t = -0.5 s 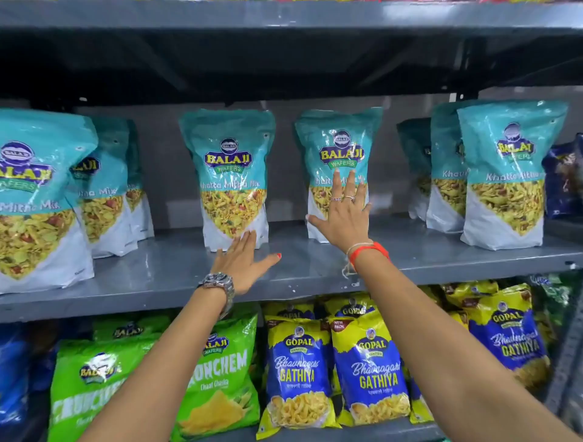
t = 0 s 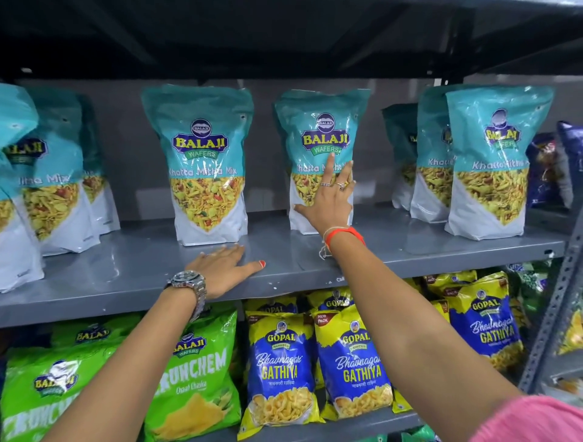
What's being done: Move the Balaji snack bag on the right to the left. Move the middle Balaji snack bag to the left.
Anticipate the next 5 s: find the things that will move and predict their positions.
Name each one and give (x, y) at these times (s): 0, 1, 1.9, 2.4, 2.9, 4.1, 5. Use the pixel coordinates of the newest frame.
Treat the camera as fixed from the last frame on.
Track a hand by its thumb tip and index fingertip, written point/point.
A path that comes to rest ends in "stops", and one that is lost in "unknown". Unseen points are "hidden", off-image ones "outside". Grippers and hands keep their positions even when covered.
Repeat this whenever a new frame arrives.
teal Balaji Khatta Mitha snack bag: (322, 160) (337, 166) stops
teal Balaji Khatta Mitha snack bag: (203, 166) (203, 166) (203, 166) (200, 165) (190, 170) (176, 174) (174, 173)
left hand: (262, 263)/(244, 242) (264, 264)/(242, 246) (162, 272)/(146, 260) (134, 277)/(124, 257) (134, 276)/(121, 267) (134, 273)/(121, 264) (134, 273)/(121, 262)
right hand: (293, 207)/(334, 157) (309, 218)/(357, 158) (209, 207)/(245, 157) (173, 216)/(227, 169) (166, 228)/(221, 174) (146, 241)/(212, 175) (147, 239)/(206, 178)

